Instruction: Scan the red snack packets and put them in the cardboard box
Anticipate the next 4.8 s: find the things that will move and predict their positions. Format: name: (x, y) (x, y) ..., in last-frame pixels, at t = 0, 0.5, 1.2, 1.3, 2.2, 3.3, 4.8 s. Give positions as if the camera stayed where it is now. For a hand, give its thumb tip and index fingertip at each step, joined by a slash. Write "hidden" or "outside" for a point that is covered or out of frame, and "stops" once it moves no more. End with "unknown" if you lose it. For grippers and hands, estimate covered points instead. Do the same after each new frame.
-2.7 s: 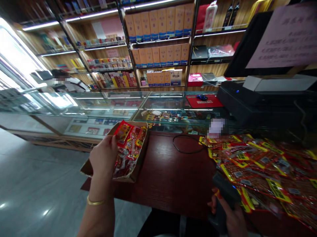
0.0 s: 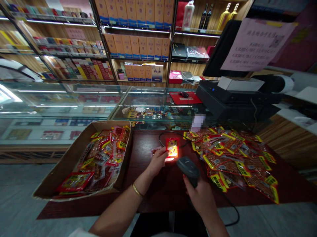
black handheld barcode scanner: (190, 172) (204, 182) (208, 185) (207, 186) (206, 183) (205, 183) (193, 178)
small red snack packet with clear back: (156, 153) (156, 153) (166, 163) (163, 160) (165, 157) (159, 143) (162, 147)
left hand: (172, 152)/(174, 150) (174, 151)/(172, 148) (172, 154)/(168, 142) (163, 160)/(158, 145) (168, 165)/(163, 152) (152, 141)/(157, 146) (164, 149)/(163, 144)
right hand: (184, 175)/(186, 183) (200, 182)/(194, 179) (204, 184)/(198, 183) (204, 185)/(198, 184) (201, 183)/(196, 182) (200, 183)/(195, 183) (186, 183)/(188, 192)

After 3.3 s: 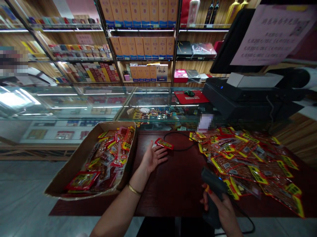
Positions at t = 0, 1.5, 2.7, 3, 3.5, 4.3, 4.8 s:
black handheld barcode scanner: (213, 189) (200, 182) (213, 195) (212, 192) stops
small red snack packet with clear back: (164, 144) (167, 148) (218, 141) hidden hidden hidden hidden
long yellow-ended snack packet: hidden hidden hidden hidden hidden (109, 151) (171, 152)
left hand: (156, 142)/(162, 147) (168, 150)/(168, 145) (216, 145)/(216, 139) (121, 152)/(124, 146) (106, 149)/(101, 146) (107, 154)/(109, 152) (170, 149)/(171, 142)
right hand: (208, 189)/(203, 188) (193, 188)/(195, 197) (211, 195)/(202, 189) (207, 194)/(201, 189) (206, 192)/(202, 189) (206, 192)/(201, 188) (207, 190)/(200, 186)

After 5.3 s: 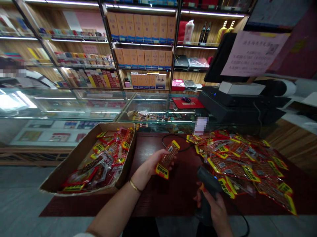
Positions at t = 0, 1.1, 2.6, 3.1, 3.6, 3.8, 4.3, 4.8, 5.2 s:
black handheld barcode scanner: (209, 187) (203, 188) (204, 188) (207, 190) (207, 189) (207, 189) (201, 185) (203, 182) (206, 179)
narrow clear packet of dark red snack: hidden hidden hidden (106, 158) (164, 154) (172, 154) (170, 155) (171, 158) (171, 159)
left hand: (168, 153)/(174, 154) (170, 163)/(174, 156) unknown
right hand: (202, 187)/(197, 185) (197, 191)/(195, 195) (201, 191)/(195, 192) (202, 191)/(195, 192) (201, 189)/(195, 190) (201, 188)/(196, 189) (195, 187)/(191, 192) (197, 185)/(200, 196) (201, 183)/(203, 192)

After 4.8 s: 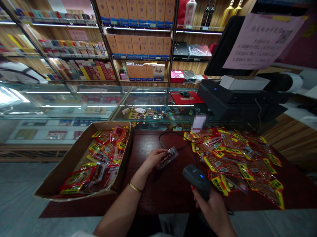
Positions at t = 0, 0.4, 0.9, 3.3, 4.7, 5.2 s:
black handheld barcode scanner: (198, 183) (202, 181) (202, 185) (204, 186) (200, 180) (201, 178)
narrow clear packet of dark red snack: (167, 158) (168, 159) (176, 153) hidden hidden hidden
small red snack packet with clear back: hidden hidden hidden (169, 151) (169, 157) (177, 155)
left hand: (168, 155)/(170, 153) (169, 156)/(171, 154) (177, 151)/(176, 148) (168, 143)/(166, 137) (168, 160)/(176, 153) (179, 161)/(183, 154)
right hand: (193, 187)/(194, 197) (196, 185)/(198, 192) (198, 186)/(191, 185) (199, 187)/(194, 186) (193, 185)/(193, 192) (194, 181)/(193, 192)

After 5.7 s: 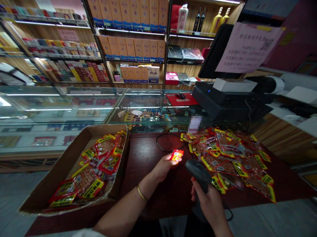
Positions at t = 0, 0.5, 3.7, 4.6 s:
black handheld barcode scanner: (199, 178) (194, 174) (203, 189) (196, 184)
long yellow-ended snack packet: hidden hidden (110, 115) (172, 151)
left hand: (179, 163)/(182, 157) (180, 165)/(183, 159) (106, 125)/(108, 124) (170, 160)/(173, 147)
right hand: (193, 179)/(193, 191) (187, 174)/(188, 187) (198, 188)/(194, 186) (189, 189)/(191, 195)

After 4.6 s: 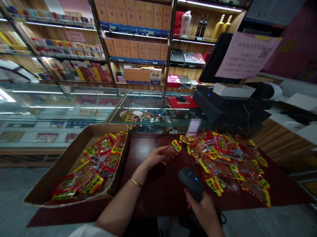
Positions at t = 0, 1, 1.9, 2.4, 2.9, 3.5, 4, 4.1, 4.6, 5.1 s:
black handheld barcode scanner: (192, 184) (191, 190) (199, 191) (198, 190) (197, 189) (196, 187) (198, 185) (199, 186) (194, 182) (189, 174)
long yellow-ended snack packet: (171, 152) (170, 160) (200, 143) hidden hidden hidden hidden hidden hidden hidden
small red snack packet: (111, 162) (111, 162) (111, 162) (110, 164) (102, 145) (170, 152) stops
left hand: (168, 160)/(172, 148) (162, 169)/(173, 158) (199, 150)/(202, 143) (110, 163)/(105, 162) (99, 148)/(96, 143) (171, 153)/(170, 152) stops
right hand: (186, 189)/(187, 195) (188, 197)/(189, 208) (194, 194)/(189, 193) (192, 193)/(189, 192) (191, 193)/(188, 191) (189, 190)/(186, 191) (192, 189)/(194, 201) (192, 190)/(194, 202) (188, 184)/(189, 192) (184, 177)/(185, 185)

